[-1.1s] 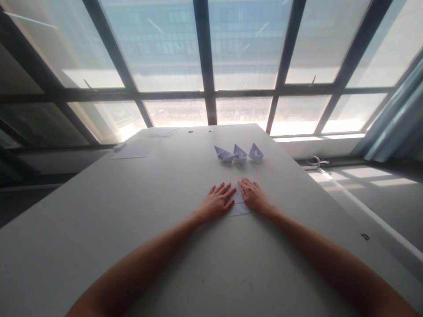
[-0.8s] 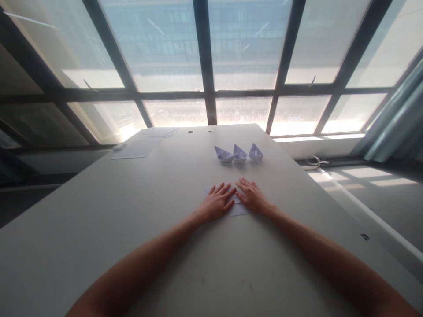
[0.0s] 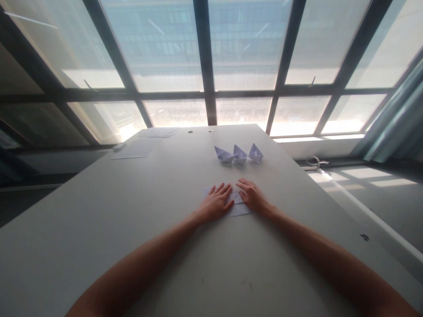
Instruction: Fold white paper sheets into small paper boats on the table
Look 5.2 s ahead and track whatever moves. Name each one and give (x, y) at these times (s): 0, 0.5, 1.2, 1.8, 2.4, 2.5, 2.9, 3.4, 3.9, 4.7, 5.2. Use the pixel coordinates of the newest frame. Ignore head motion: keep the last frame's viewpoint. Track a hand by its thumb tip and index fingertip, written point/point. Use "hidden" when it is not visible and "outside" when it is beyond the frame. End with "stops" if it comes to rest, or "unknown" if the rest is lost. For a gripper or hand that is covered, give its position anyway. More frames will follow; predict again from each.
left hand: (234, 201)/(234, 187) (232, 199)/(231, 186) (217, 187)/(214, 178) (232, 202)/(235, 188) (238, 215)/(238, 190) (238, 216)/(239, 192) (239, 221)/(245, 199) (233, 198)/(239, 192) (236, 213)/(240, 193) (238, 219)/(243, 197) (238, 219)/(243, 197)
right hand: (241, 192)/(234, 185) (235, 199)/(226, 192) (235, 199)/(229, 189) (236, 198)/(230, 187) (242, 195)/(231, 186) (241, 194)/(233, 185) (241, 187)/(235, 180) (238, 194)/(232, 186) (239, 194)/(233, 185) (243, 189)/(241, 183) (244, 189)/(241, 183)

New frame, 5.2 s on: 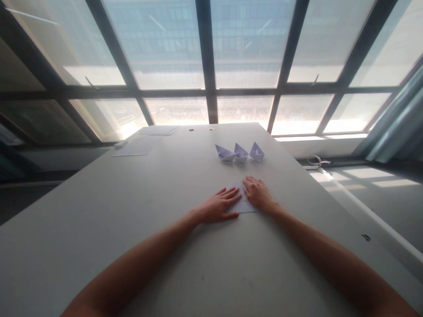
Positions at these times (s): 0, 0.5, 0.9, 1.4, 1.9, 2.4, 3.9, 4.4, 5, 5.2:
white paper sheet folded into a triangle: (239, 198) (240, 198) (235, 194) (234, 193) (233, 192) (235, 193) (236, 192) (232, 192) (232, 189) (232, 188)
left hand: (238, 217)/(244, 195) (239, 214)/(245, 198) (237, 207)/(242, 190) (238, 206)/(241, 190) (229, 190)/(232, 191) (232, 197)/(239, 191) (227, 193)/(231, 179) (236, 202)/(235, 184) (232, 199)/(234, 190) (228, 192)/(232, 192)
right hand: (245, 188)/(242, 181) (245, 187)/(242, 182) (239, 193)/(234, 188) (236, 198)/(231, 190) (240, 192)/(235, 190) (242, 191)/(240, 191) (252, 186)/(243, 176) (234, 201)/(230, 184) (236, 197)/(231, 189) (239, 191)/(233, 192)

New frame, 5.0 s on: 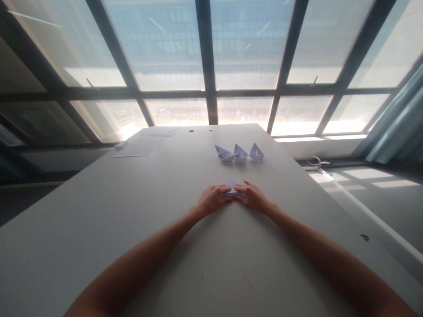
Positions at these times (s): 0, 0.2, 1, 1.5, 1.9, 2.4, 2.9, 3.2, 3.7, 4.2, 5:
white paper sheet folded into a triangle: (231, 189) (232, 188) (230, 185) (230, 186) (231, 185) (231, 185) (232, 185) (231, 185) (236, 185) (236, 184) (236, 180)
left hand: (232, 200)/(234, 191) (228, 193)/(231, 193) (232, 200)/(234, 186) (224, 192)/(216, 182) (223, 191)/(221, 183) (223, 192)/(224, 182) (224, 192)/(223, 181) (224, 193)/(223, 180) (226, 188)/(227, 185) (216, 178)/(218, 175) (221, 186)/(220, 185)
right hand: (236, 197)/(230, 189) (239, 192)/(233, 192) (236, 199)/(231, 186) (240, 191)/(243, 181) (240, 191)/(242, 183) (240, 191)/(242, 182) (243, 190)/(242, 179) (243, 188)/(240, 180) (243, 186)/(243, 186) (244, 185)/(244, 186) (245, 184)/(245, 180)

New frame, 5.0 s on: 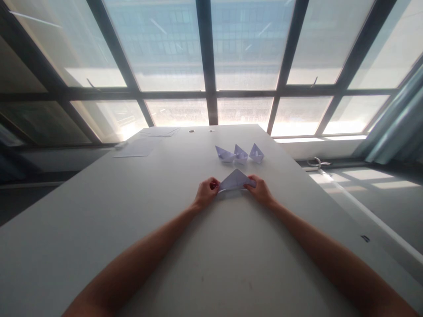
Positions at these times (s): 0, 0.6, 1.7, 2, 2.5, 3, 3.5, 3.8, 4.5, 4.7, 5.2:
right hand: (245, 185)/(245, 181) (245, 184)/(246, 178) (247, 184)/(245, 182) (247, 184)/(245, 182) (247, 184)/(245, 183) (246, 180)/(245, 182) (249, 185)/(247, 181) (248, 186)/(251, 186) (249, 184)/(248, 178) (251, 179)/(253, 173) (250, 178)/(249, 174)

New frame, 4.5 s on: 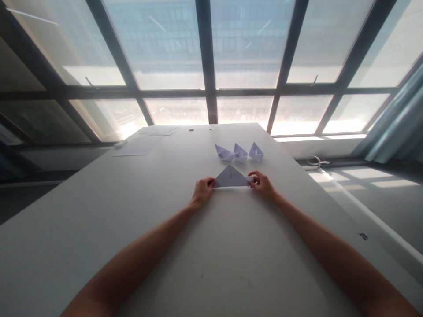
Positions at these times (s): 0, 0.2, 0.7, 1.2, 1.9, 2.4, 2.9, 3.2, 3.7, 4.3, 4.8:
white paper sheet folded into a triangle: (231, 178) (233, 176) (233, 175) (234, 176) (237, 190) (235, 200) stops
left hand: (216, 182)/(219, 182) (218, 182)/(221, 182) (218, 182)/(221, 182) (222, 184)/(224, 181) (227, 200)/(239, 191) (234, 208)/(242, 193) (235, 208)/(240, 192) (235, 207)/(240, 191) (234, 202)/(242, 194) (233, 201)/(242, 192) (235, 206)/(239, 187)
right hand: (248, 182)/(248, 177) (251, 178)/(253, 172) (250, 177)/(249, 173) (253, 175)/(251, 175) (253, 181)/(253, 181) (242, 187)/(238, 187) (244, 187)/(243, 178) (251, 180)/(252, 172) (242, 191)/(240, 179) unknown

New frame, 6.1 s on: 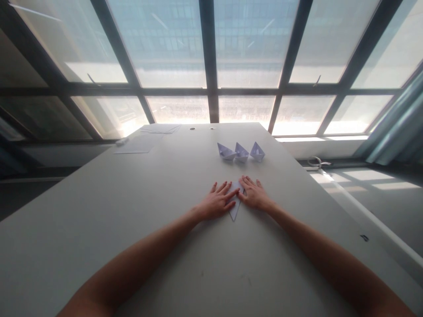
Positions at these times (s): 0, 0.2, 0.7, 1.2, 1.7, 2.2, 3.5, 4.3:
white paper sheet folded into a triangle: (235, 200) (235, 199) (235, 200) (235, 199) (235, 199) (235, 198) (236, 189) (233, 187)
left hand: (236, 203)/(238, 189) (235, 203)/(239, 191) (236, 202)/(239, 187) (236, 203)/(240, 191) (235, 203)/(241, 192) (235, 203)/(242, 192) (239, 207)/(244, 193) (233, 196)/(226, 180)
right hand: (238, 192)/(239, 179) (239, 191)/(238, 180) (239, 193)/(234, 183) (239, 192)/(238, 180) (242, 188)/(242, 177) (241, 186)/(238, 174) (247, 187)/(247, 177) (238, 193)/(240, 184)

